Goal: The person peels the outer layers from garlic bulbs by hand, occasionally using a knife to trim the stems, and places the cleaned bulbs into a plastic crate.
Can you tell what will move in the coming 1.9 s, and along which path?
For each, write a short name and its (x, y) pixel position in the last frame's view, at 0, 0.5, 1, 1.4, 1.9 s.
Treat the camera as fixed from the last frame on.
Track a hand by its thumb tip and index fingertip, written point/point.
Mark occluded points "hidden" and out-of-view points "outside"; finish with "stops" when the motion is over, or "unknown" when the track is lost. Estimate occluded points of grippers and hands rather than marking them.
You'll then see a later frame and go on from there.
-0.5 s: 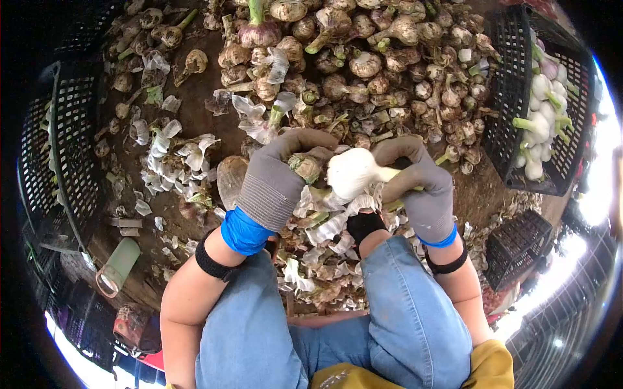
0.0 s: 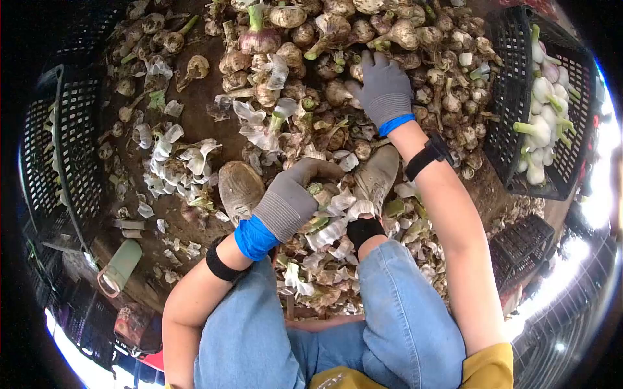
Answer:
large garlic bulb with green stem: (361, 71) (341, 168) (336, 163) (325, 163) (330, 156)
small greenish-brown garlic bulb: (306, 175) (309, 176) (304, 178) (288, 170) (317, 186)
left hand: (336, 189)/(337, 170) (321, 163)/(302, 168) (310, 177)/(313, 154) (287, 162)/(292, 137) (320, 168)/(303, 142)
right hand: (356, 84)/(371, 54) (333, 190)/(356, 138) (367, 140)/(349, 143) (362, 145)/(351, 142) (355, 185)/(350, 167)

